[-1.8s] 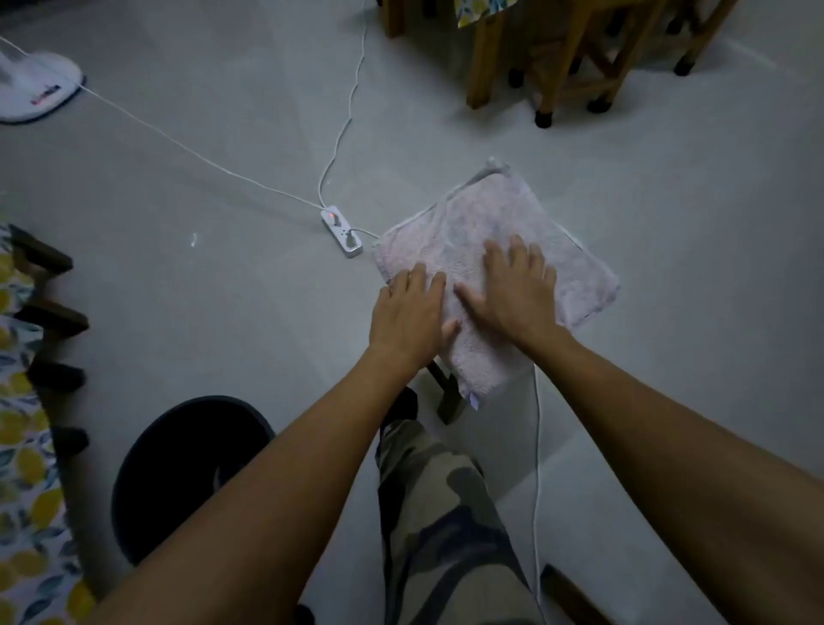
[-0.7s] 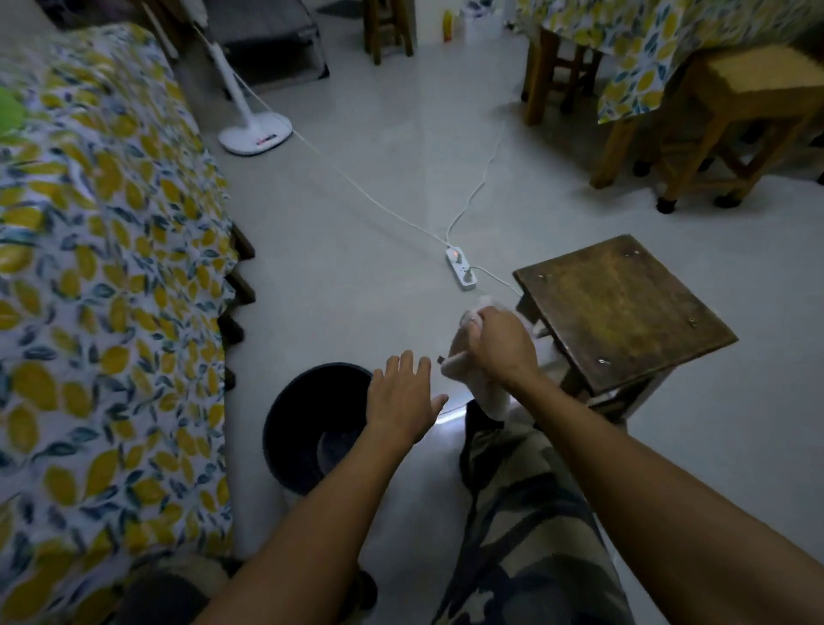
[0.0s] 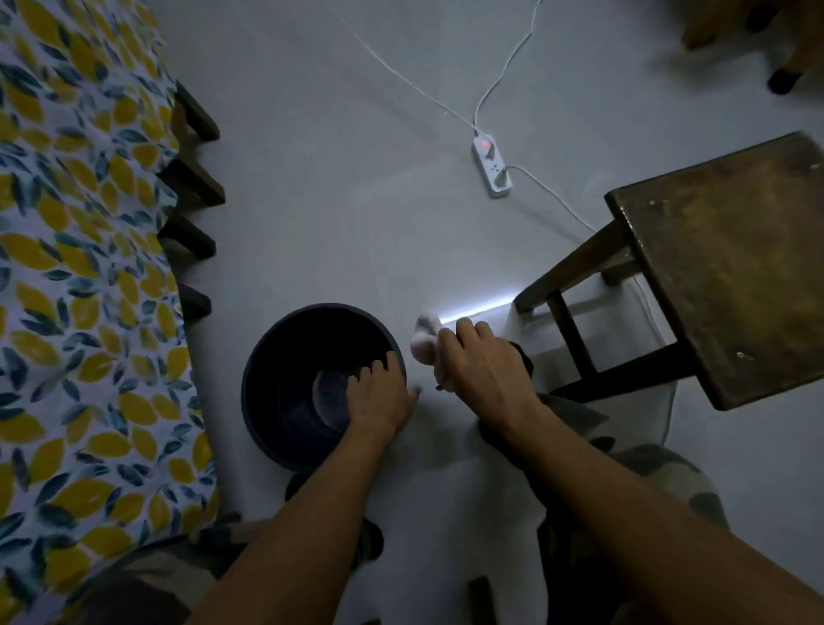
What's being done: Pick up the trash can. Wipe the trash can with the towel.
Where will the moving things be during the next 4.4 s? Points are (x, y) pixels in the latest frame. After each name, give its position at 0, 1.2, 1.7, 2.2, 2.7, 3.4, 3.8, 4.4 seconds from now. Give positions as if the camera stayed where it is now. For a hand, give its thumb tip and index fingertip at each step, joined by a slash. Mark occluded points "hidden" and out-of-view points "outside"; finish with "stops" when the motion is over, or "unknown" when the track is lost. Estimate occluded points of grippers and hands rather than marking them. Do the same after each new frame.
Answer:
pale pink towel: (431, 348) (452, 290) (490, 330) (371, 367) (382, 359) (425, 356) (400, 352) (383, 357)
black plastic trash can: (322, 387) (396, 355) (389, 361) (391, 366) (389, 365) (383, 369) (379, 374) (385, 369)
left hand: (419, 385)/(390, 358) (355, 353)/(329, 310) (331, 379)/(321, 338) (369, 402)/(346, 324) (377, 405)/(350, 336) (379, 412)/(341, 330) (385, 420)/(341, 339) (384, 414)/(347, 339)
right hand: (456, 400)/(459, 348) (487, 271)/(487, 269) (521, 304)/(514, 298) (381, 365)/(380, 359) (350, 374)/(358, 347) (394, 388)/(424, 346) (386, 332)/(386, 309) (378, 371)/(371, 341)

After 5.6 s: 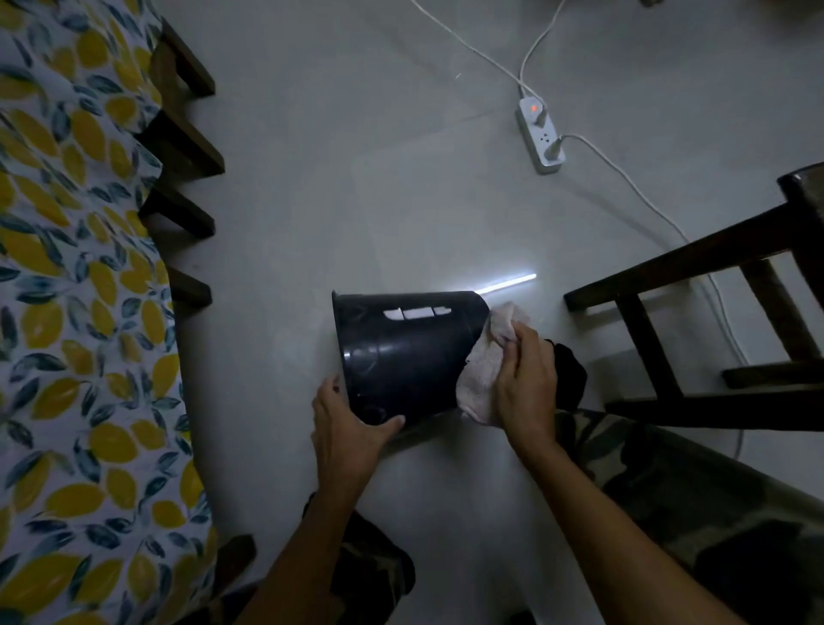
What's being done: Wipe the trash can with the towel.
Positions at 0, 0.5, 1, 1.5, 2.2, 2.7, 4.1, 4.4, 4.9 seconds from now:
pale pink towel: (487, 365) (393, 385) (468, 381) (434, 355) (410, 385) (472, 359) (423, 373) (420, 351) (430, 377)
black plastic trash can: (409, 357) (422, 381) (415, 390) (408, 394) (422, 385) (418, 384) (426, 385) (424, 386) (427, 392)
left hand: (407, 418)/(344, 378) (407, 409)/(349, 338) (418, 442)/(351, 344) (419, 450)/(353, 348) (424, 447)/(351, 351) (412, 376)/(338, 325) (436, 435)/(376, 343) (429, 439)/(369, 343) (441, 451)/(371, 360)
right hand: (512, 337)/(509, 329) (380, 414)/(384, 362) (455, 421)/(466, 365) (433, 318)/(437, 301) (388, 358)/(386, 328) (502, 315)/(499, 317) (402, 405)/(404, 361) (402, 356)/(405, 319) (413, 419)/(404, 375)

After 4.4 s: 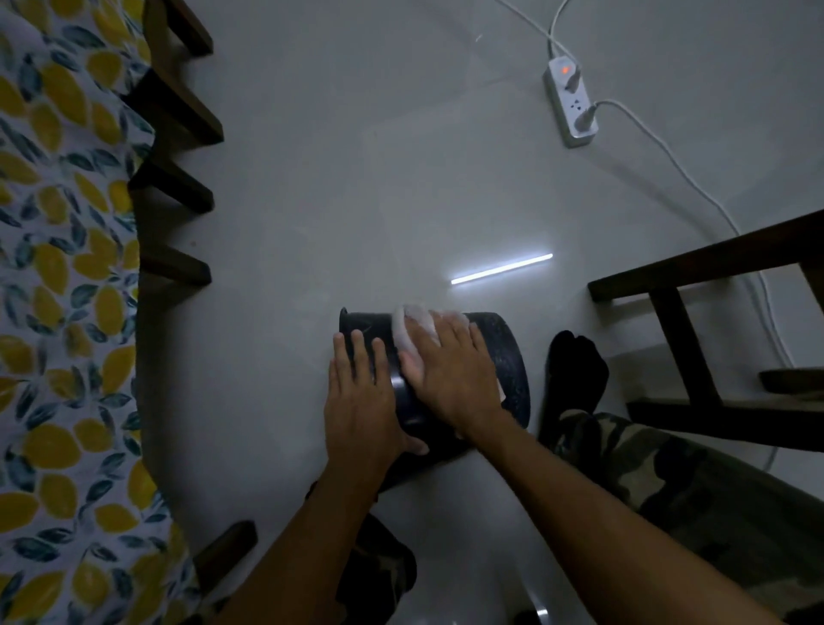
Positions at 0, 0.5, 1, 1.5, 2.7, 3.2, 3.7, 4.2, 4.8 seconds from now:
pale pink towel: (427, 345) (438, 374) (486, 366) (504, 343) (509, 358) (526, 379) (441, 367) (447, 401) (461, 349)
black plastic trash can: (431, 384) (434, 390) (437, 401) (443, 393) (413, 343) (417, 381) (424, 399) (419, 413) (407, 415)
left hand: (435, 442)/(371, 334) (448, 456)/(374, 354) (443, 471)/(386, 368) (440, 458)/(392, 346) (432, 462)/(384, 361) (438, 431)/(387, 337) (446, 480)/(396, 397) (450, 493)/(376, 392) (438, 470)/(370, 365)
right hand: (407, 350)/(413, 309) (418, 420)/(409, 371) (461, 384)/(469, 342) (498, 343)/(503, 316) (513, 310)/(510, 314) (545, 334)/(557, 323) (425, 397)/(430, 357) (429, 450)/(426, 402) (448, 368)/(452, 333)

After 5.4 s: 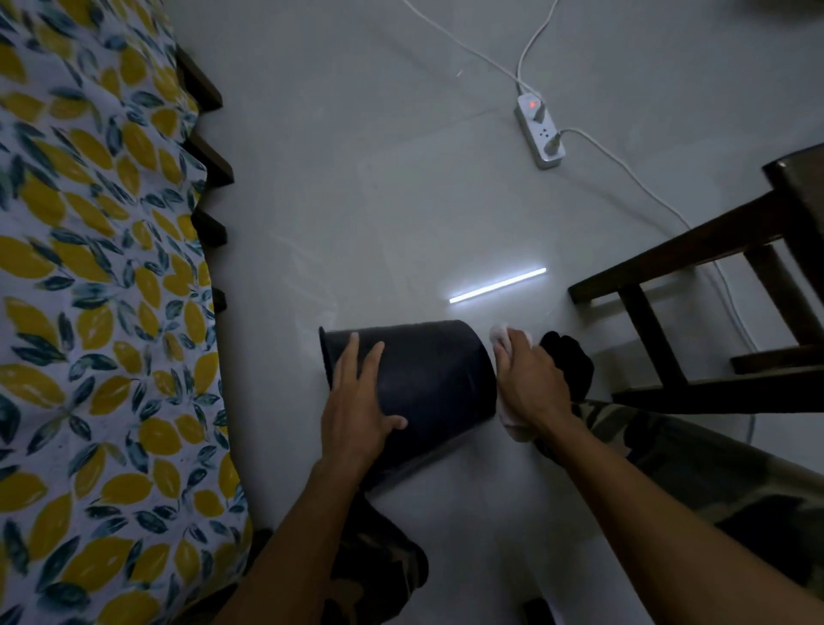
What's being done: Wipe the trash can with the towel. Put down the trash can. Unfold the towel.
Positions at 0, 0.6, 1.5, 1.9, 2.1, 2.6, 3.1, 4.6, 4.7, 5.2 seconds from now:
pale pink towel: (507, 384) (529, 402) (565, 388) (792, 422) hidden hidden hidden hidden outside outside
black plastic trash can: (412, 390) (400, 351) (425, 397) stops
left hand: (408, 422)/(375, 342) (496, 442)/(513, 403) (552, 233)/(546, 283) unknown
right hand: (500, 341)/(505, 339) (537, 351)/(531, 353) (582, 339)/(562, 317) outside unknown

